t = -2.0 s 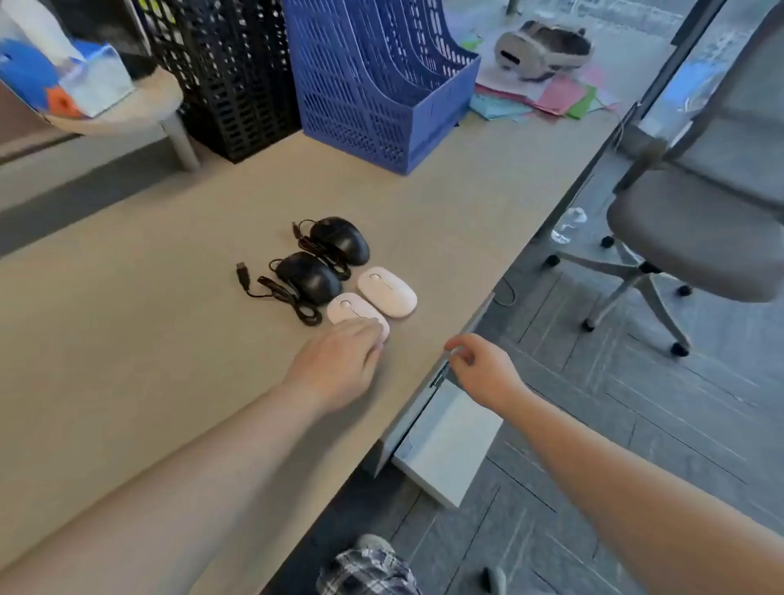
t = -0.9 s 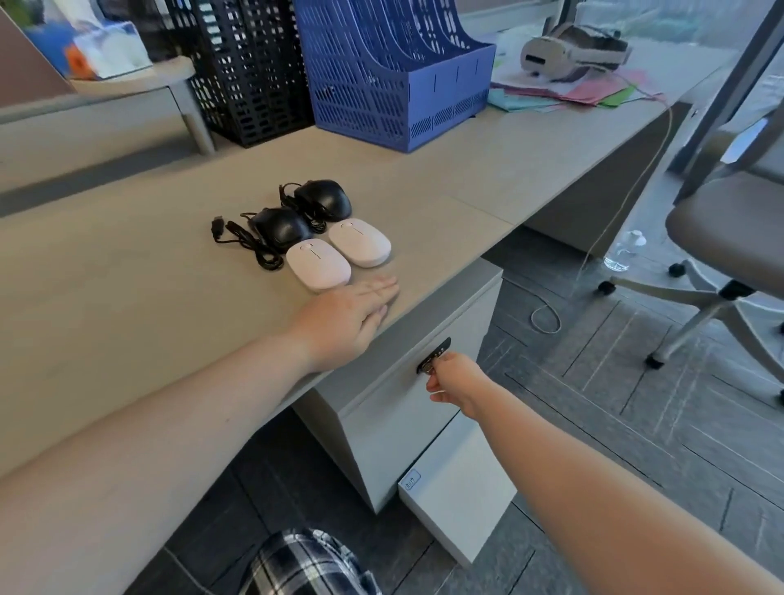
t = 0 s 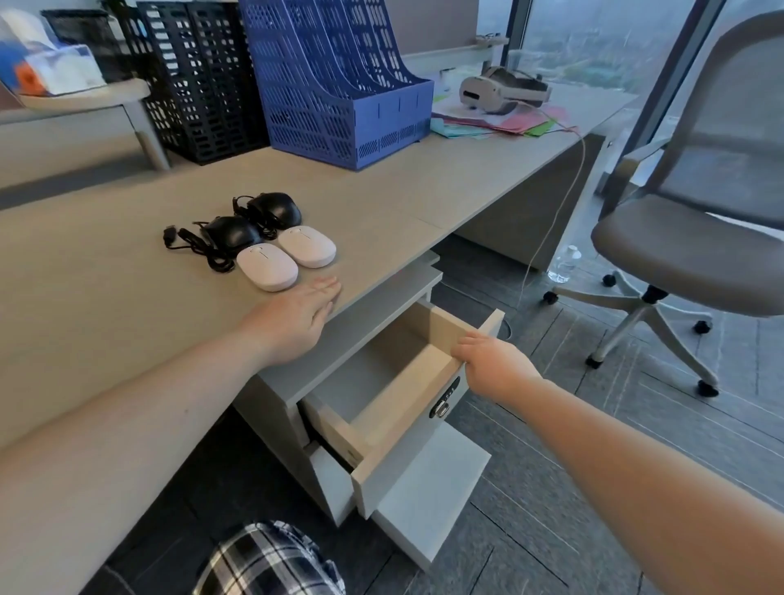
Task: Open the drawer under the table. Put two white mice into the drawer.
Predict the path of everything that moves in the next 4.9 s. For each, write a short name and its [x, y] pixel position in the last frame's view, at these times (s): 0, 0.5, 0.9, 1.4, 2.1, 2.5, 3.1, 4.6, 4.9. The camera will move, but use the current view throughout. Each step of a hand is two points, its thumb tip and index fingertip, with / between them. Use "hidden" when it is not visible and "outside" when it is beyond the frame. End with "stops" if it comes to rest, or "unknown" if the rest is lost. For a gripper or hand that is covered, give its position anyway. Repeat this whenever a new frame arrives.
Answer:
wooden drawer with gray front: [398, 393] [428, 423] [428, 425] [440, 419] stops
white wireless mouse: [267, 266] [267, 266] [267, 266] [275, 265] [285, 262] [376, 296] [398, 390] [394, 400] [394, 400]
white wireless mouse: [306, 245] [306, 245] [306, 245] [306, 245] [317, 238] [417, 269] [428, 354] [417, 377] [417, 377]
left hand: [327, 302]/[339, 280] [330, 304]/[339, 280] [332, 303]/[340, 281] [301, 276]/[252, 239] [313, 281]/[257, 235] [412, 316]/[346, 274] [420, 403]/[377, 364] [338, 260]/[329, 268] [269, 246]/[218, 207]
right hand: [475, 358]/[456, 358] [531, 386]/[539, 403] [517, 374]/[527, 390] [348, 249]/[353, 232] [310, 253]/[328, 224] [413, 290]/[425, 265] [428, 370]/[436, 350] [358, 231]/[365, 233] [294, 225]/[305, 204]

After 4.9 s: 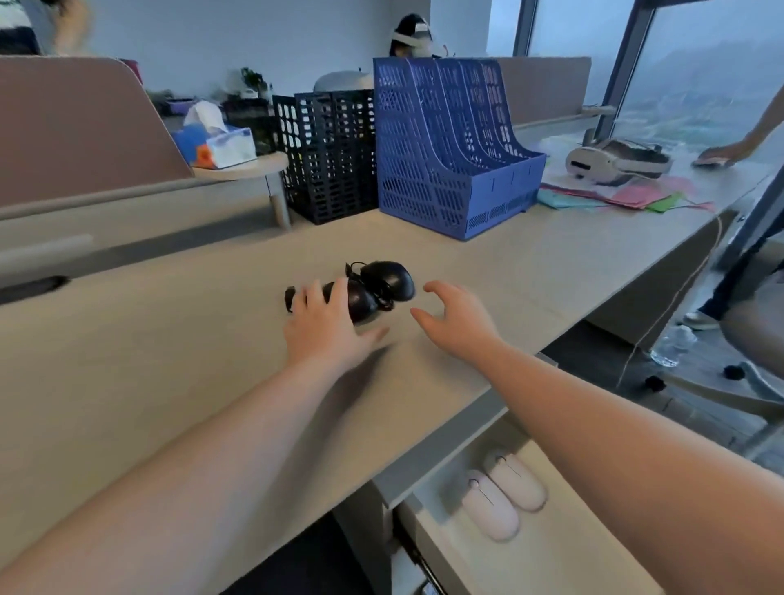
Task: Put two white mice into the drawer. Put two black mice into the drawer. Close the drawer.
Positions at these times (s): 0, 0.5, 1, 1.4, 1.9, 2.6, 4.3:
black wired mouse: [350, 302] [343, 295] [342, 306] [415, 337] [560, 501] [552, 573] [531, 580]
black wired mouse: [387, 281] [380, 278] [392, 290] [476, 327] [613, 477] [587, 537] [582, 554]
left hand: [388, 325]/[344, 281] [372, 310]/[358, 287] [335, 312]/[347, 295] [403, 348]/[420, 331] [558, 521]/[569, 491] [559, 572]/[558, 548] [481, 389]/[452, 347]
right hand: [415, 306]/[425, 283] [371, 290]/[388, 252] [386, 302]/[398, 275] [476, 344]/[481, 305] [620, 506]/[609, 457] [589, 556]/[599, 538] [662, 588]/[646, 572]

